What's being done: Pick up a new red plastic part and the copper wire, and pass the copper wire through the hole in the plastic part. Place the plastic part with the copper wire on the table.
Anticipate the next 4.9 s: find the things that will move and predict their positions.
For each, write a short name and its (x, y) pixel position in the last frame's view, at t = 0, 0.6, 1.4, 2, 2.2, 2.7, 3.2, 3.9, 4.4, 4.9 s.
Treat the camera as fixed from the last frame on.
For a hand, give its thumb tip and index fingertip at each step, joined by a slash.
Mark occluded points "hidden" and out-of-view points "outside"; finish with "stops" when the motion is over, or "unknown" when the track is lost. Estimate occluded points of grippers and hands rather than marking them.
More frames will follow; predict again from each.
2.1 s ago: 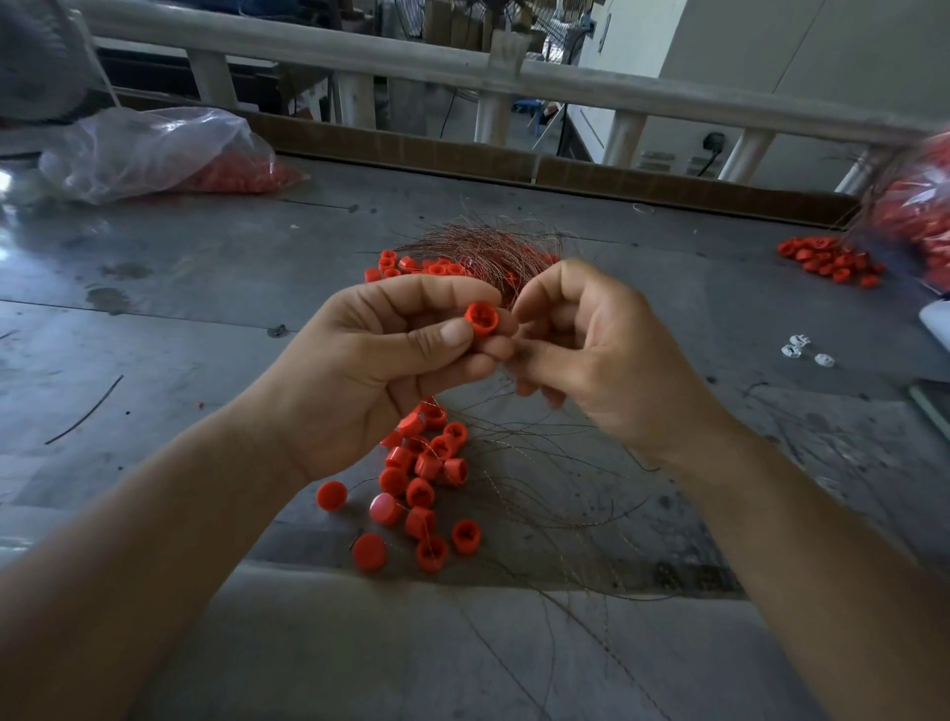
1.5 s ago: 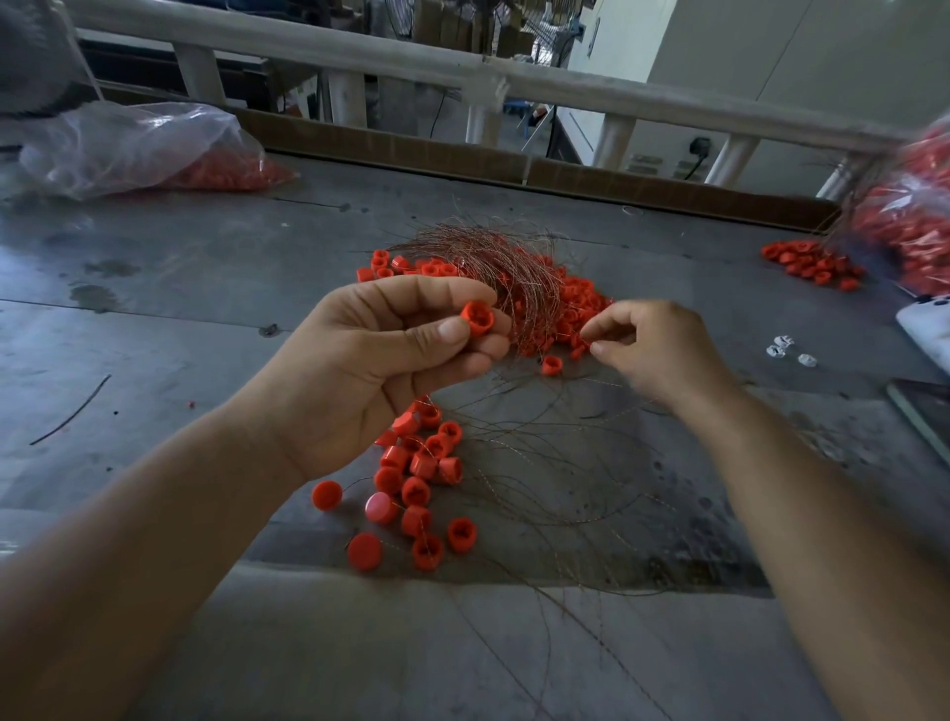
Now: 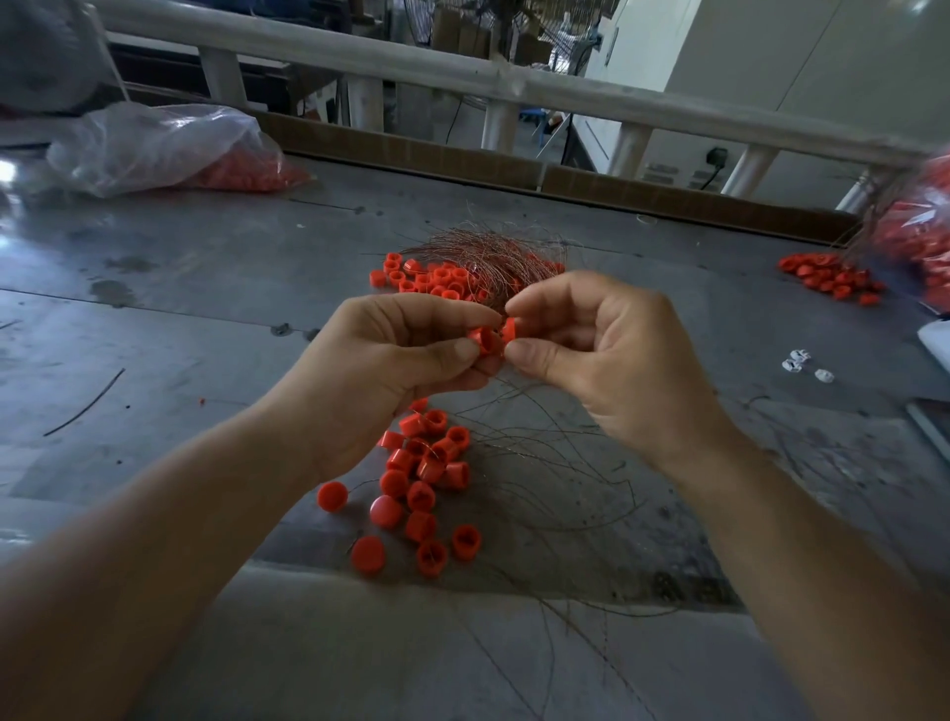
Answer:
red plastic cap: (485, 340) (481, 349) (489, 348) (492, 349) (498, 352) (482, 340) (466, 328) (434, 327) (450, 442) (430, 418)
small red plastic insert: (511, 329) (488, 347) (492, 348) (496, 351) hidden hidden hidden hidden hidden hidden
thin copper wire: (515, 387) hidden hidden hidden hidden hidden hidden (494, 349) (497, 435) hidden
left hand: (473, 359)/(510, 329) (479, 367)/(499, 338) (481, 363)/(510, 338) (482, 365)/(525, 329) (485, 348)/(510, 301) (528, 380)/(524, 266) (471, 315)/(498, 278) (431, 332)/(436, 321) (468, 444)/(472, 420) (380, 307)/(384, 247)
right hand: (492, 353)/(492, 312) (473, 368)/(465, 332) (480, 356)/(482, 323) (473, 358)/(466, 302) (470, 346)/(459, 350) (468, 377)/(475, 378) (483, 355)/(449, 332) (533, 356)/(540, 371) (506, 433)/(522, 433) (497, 403)/(513, 411)

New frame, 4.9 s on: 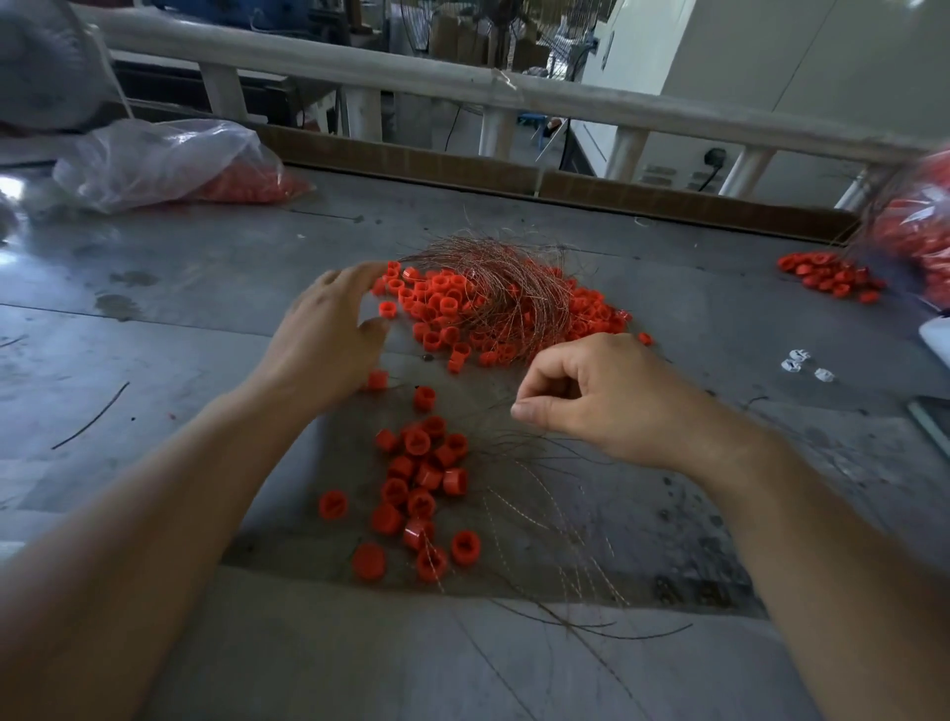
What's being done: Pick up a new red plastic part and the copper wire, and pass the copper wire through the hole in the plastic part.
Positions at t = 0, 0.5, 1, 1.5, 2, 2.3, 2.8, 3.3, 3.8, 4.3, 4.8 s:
red plastic cap: (387, 309) (417, 330) (446, 350) (462, 371) (463, 364) (485, 366) (500, 366) (503, 363) (520, 362) (446, 326) hidden
thin copper wire: hidden hidden hidden hidden (550, 306) (553, 303) (583, 265) (596, 292) (565, 328) (621, 251) (578, 262)
left hand: (380, 315)/(384, 255) (375, 321)/(394, 311) (471, 361)/(472, 349) (487, 384)/(486, 370) (481, 374)/(493, 352) (504, 377)/(510, 366) (517, 373)/(508, 372) (515, 370)/(512, 370) (539, 365)/(538, 355) (481, 327)/(496, 327) (496, 305)/(509, 318)
right hand: (497, 408)/(512, 417) (499, 396)/(516, 409) (538, 333)/(535, 335) (501, 358)/(500, 297) (558, 302)/(558, 293) (560, 301)/(565, 277) (621, 243)/(648, 226) (609, 271)/(642, 274) (584, 337)/(582, 338) (654, 255)/(655, 260) (599, 265)/(598, 266)

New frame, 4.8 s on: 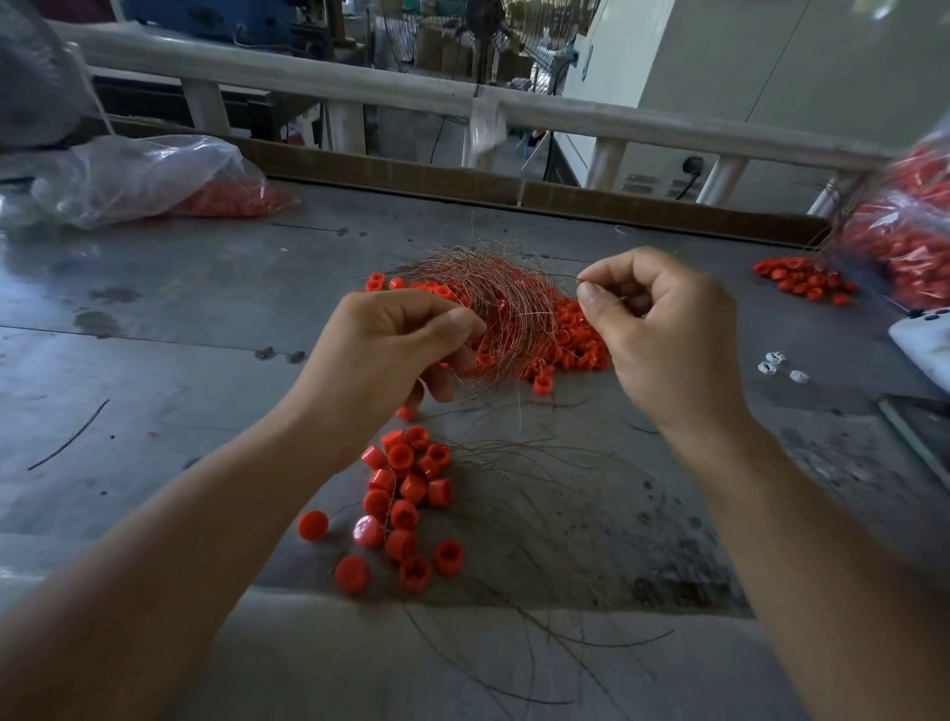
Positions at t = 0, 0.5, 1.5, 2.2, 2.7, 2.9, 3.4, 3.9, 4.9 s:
thin copper wire: (552, 277) (531, 313) (517, 320) (509, 332) (510, 333) (511, 336) (519, 317) (532, 318) (529, 322)
left hand: (473, 321)/(486, 333) (477, 343)/(496, 359) (485, 368)/(502, 331) (472, 364)/(505, 314) (464, 354)/(506, 313) (463, 354)/(504, 310) (470, 351)/(506, 313) (471, 358)/(510, 326) (469, 362)/(512, 329)
right hand: (573, 279)/(571, 281) (543, 301)/(544, 281) (510, 319)/(518, 313) (502, 334)/(505, 332) (505, 336)/(507, 337) (504, 338)/(509, 337) (514, 338)/(523, 309) (541, 318)/(561, 309) (605, 337)/(611, 334)

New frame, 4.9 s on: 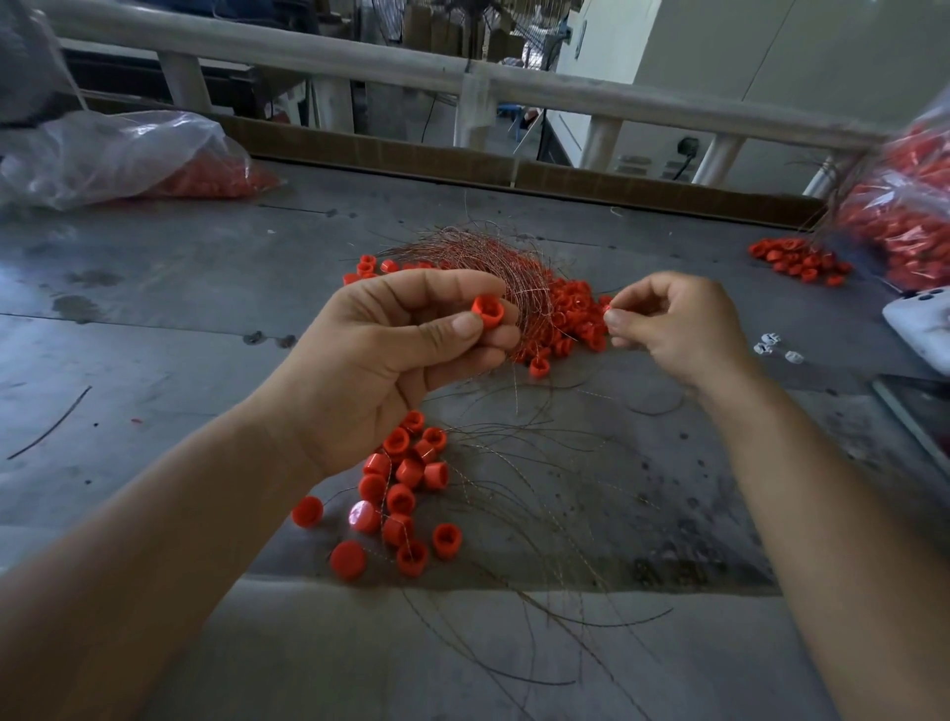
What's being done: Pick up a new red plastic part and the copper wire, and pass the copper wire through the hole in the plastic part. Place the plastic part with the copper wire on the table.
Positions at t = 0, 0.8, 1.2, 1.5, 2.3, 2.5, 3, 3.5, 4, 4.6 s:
red plastic cap: (487, 309) (484, 322) (481, 321) (480, 322) (471, 327) (473, 331) (479, 335) (491, 355) (491, 349) (455, 310)
thin copper wire: (527, 294) (521, 314) (511, 358) (510, 361) (510, 382) (509, 385) (511, 389) hidden hidden hidden
small red plastic insert: (606, 311) (565, 278) (515, 315) (516, 310) (479, 325) (479, 329) (482, 332) (492, 354) hidden hidden
left hand: (466, 337)/(510, 302) (473, 347)/(508, 308) (468, 341)/(497, 318) (466, 344)/(499, 320) (468, 349)/(485, 321) (471, 351)/(491, 324) (468, 354)/(497, 344) (483, 363)/(500, 320) (512, 363)/(516, 254) (466, 297)/(487, 251)
right hand: (602, 315)/(609, 312) (571, 307)/(555, 265) (520, 335)/(504, 300) (514, 342)/(502, 302) (465, 344)/(463, 310) (465, 345)/(469, 314) (465, 337)/(472, 296) (465, 372)/(450, 349) (463, 360)/(470, 360) (490, 323)/(442, 299)

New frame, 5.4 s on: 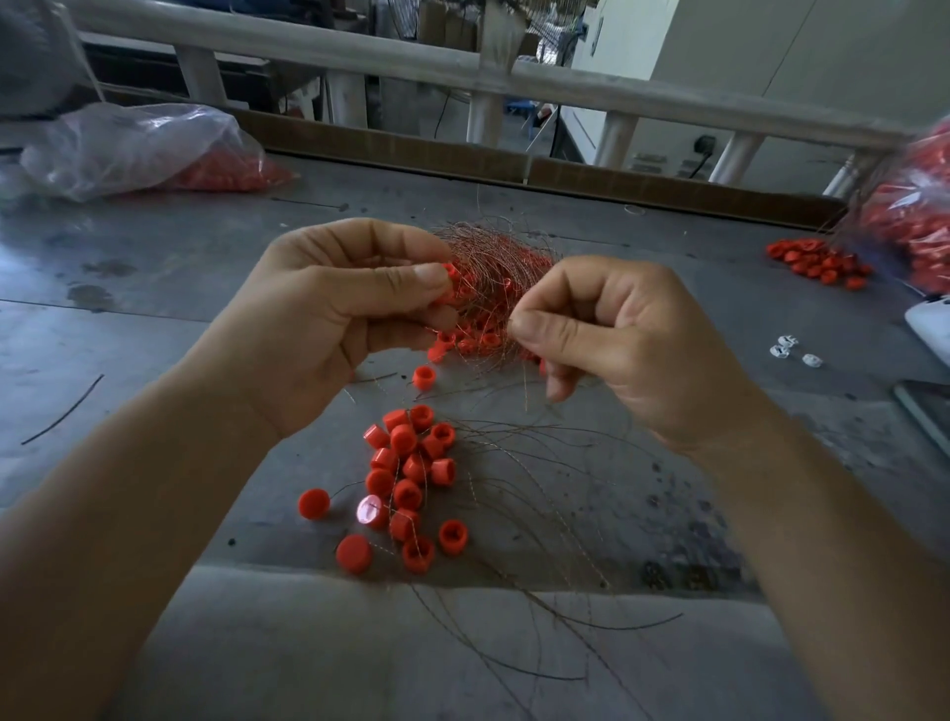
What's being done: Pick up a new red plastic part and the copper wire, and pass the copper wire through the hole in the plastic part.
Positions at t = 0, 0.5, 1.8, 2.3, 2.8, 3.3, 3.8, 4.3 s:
red plastic cap: (447, 282) (442, 437) stops
thin copper wire: (487, 309) (496, 424) hidden hidden hidden hidden hidden hidden
red plastic cap: hidden hidden hidden (397, 308) (455, 329) (513, 366) (496, 324) (483, 314)
thin copper wire: hidden hidden hidden (521, 352) (561, 266) (504, 283) (512, 298) (559, 264)
left hand: (435, 294)/(455, 276) (448, 441)/(459, 426) (412, 335)/(421, 329) (401, 308)/(407, 287) (470, 344)/(484, 322) (519, 386)/(548, 351) (495, 346)/(516, 299) (493, 350)/(496, 301)
right hand: (502, 323)/(513, 336) (513, 421)/(526, 430) (565, 282)/(574, 311) (542, 357)/(514, 339) (577, 265)/(564, 247) (494, 289)/(481, 243) (514, 297)/(495, 297) (553, 261)/(558, 280)

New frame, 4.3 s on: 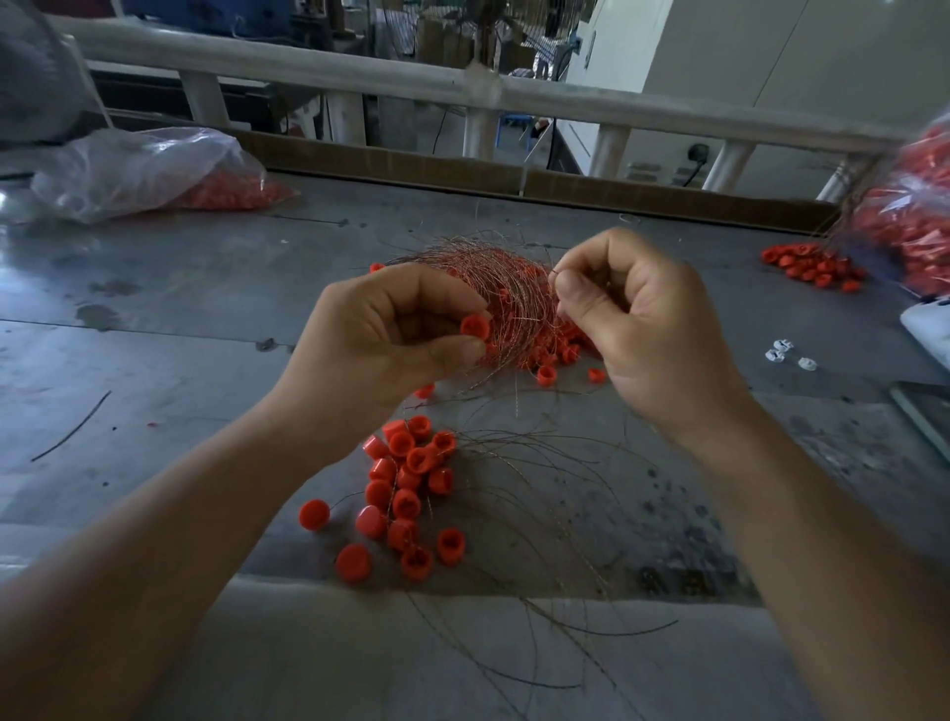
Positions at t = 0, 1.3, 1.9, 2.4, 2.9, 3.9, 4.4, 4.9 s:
red plastic cap: (475, 326) (485, 326) (486, 332) (484, 329) (483, 327) (485, 331) (486, 341) (473, 340)
thin copper wire: (548, 275) (514, 320) (514, 328) (510, 325) (510, 326) (522, 323) (519, 325) (511, 394)
small red plastic insert: (595, 375) hidden hidden hidden hidden (595, 370) (557, 304) (487, 338)
left hand: (485, 361)/(487, 313) (476, 345)/(516, 298) (476, 362)/(515, 310) (465, 356)/(514, 305) (467, 359)/(509, 310) (475, 356)/(517, 318) (471, 364)/(512, 326) (465, 360)/(484, 331)
right hand: (543, 273)/(547, 291) (504, 328)/(518, 345) (503, 328)/(515, 346) (501, 328)/(508, 339) (500, 329)/(506, 333) (581, 372)/(580, 360) (553, 321)/(541, 295) (477, 360)/(473, 326)

